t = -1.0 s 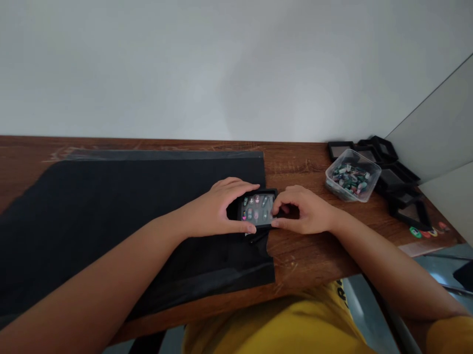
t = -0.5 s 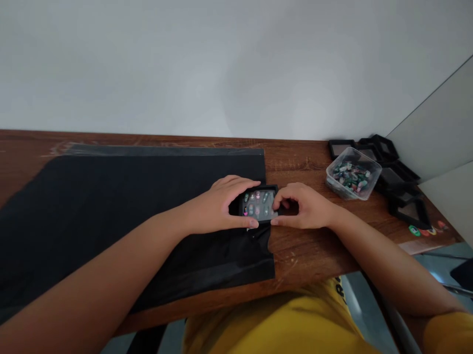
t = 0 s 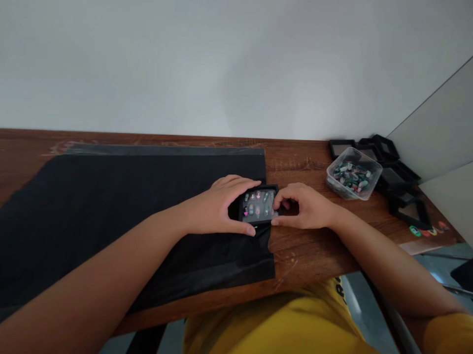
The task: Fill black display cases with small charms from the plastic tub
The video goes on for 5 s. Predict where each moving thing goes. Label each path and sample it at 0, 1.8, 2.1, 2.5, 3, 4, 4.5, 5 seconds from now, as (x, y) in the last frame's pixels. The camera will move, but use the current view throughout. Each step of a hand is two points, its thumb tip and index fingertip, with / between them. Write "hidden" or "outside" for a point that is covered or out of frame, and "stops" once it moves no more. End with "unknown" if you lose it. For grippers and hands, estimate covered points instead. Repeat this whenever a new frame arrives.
black display case filled with charms: (258, 206) hidden (159, 156) (132, 160) stops
empty black hinged display case: (393, 179) (393, 179) (393, 179) (393, 179) (374, 186) (382, 182) (417, 149) (304, 168)
right hand: (271, 223)/(276, 211) (271, 208)/(277, 206) (282, 192)/(286, 193) (353, 152)/(351, 148) (369, 166)/(393, 168) (369, 180)/(396, 167) (386, 153)/(445, 140) (302, 180)/(311, 144)

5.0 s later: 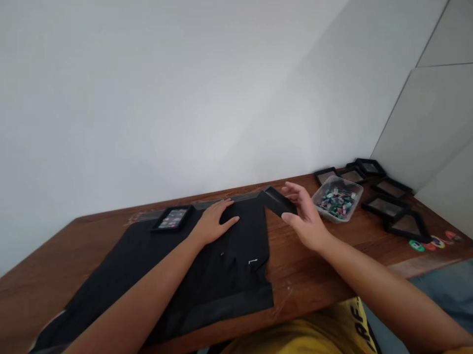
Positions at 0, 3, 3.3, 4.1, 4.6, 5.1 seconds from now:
empty black hinged display case: (279, 204) (254, 218) (252, 221) (255, 215) (255, 213) (252, 219)
left hand: (237, 214)/(235, 201) (246, 222)/(258, 217) (264, 227)/(252, 200) (271, 242)/(239, 192) (263, 230)/(251, 197) (267, 238)/(256, 207)

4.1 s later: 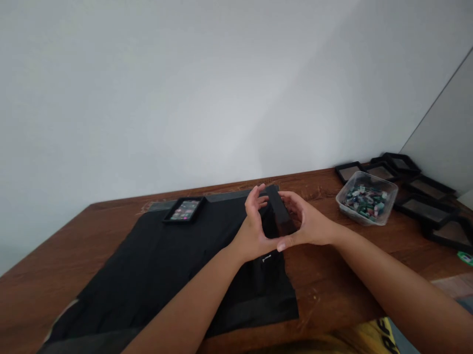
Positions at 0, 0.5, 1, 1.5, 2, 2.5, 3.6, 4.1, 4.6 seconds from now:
empty black hinged display case: (276, 211) (275, 209) (272, 215) (274, 217) (276, 220) (274, 218) (288, 208) (283, 209) (283, 216)
left hand: (293, 242)/(260, 186) (286, 229)/(270, 191) (290, 239)/(275, 202) (293, 243)/(280, 203) (294, 247)/(279, 209) (288, 235)/(263, 200) (278, 219)/(286, 221) (264, 231)/(290, 223) (290, 235)/(294, 222)
right hand: (277, 252)/(271, 195) (277, 230)/(277, 195) (276, 243)/(274, 199) (272, 252)/(273, 194) (271, 258)/(273, 195) (273, 247)/(281, 184) (294, 183)/(289, 187) (304, 177)/(295, 189) (291, 194)/(296, 217)

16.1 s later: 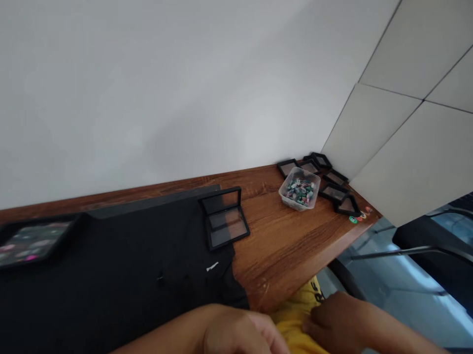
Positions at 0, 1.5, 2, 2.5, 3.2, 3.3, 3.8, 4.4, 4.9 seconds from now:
small charm: hidden hidden (308, 188) (266, 193) (225, 226) (224, 225) (220, 223) stops
right hand: (301, 323)/(317, 336) (310, 197)/(298, 183) (308, 188)/(302, 181) (265, 189)/(268, 179) (226, 220)/(233, 206) (225, 218)/(234, 205) (220, 222)/(232, 209) (216, 224)/(231, 211) (216, 226)/(231, 212)

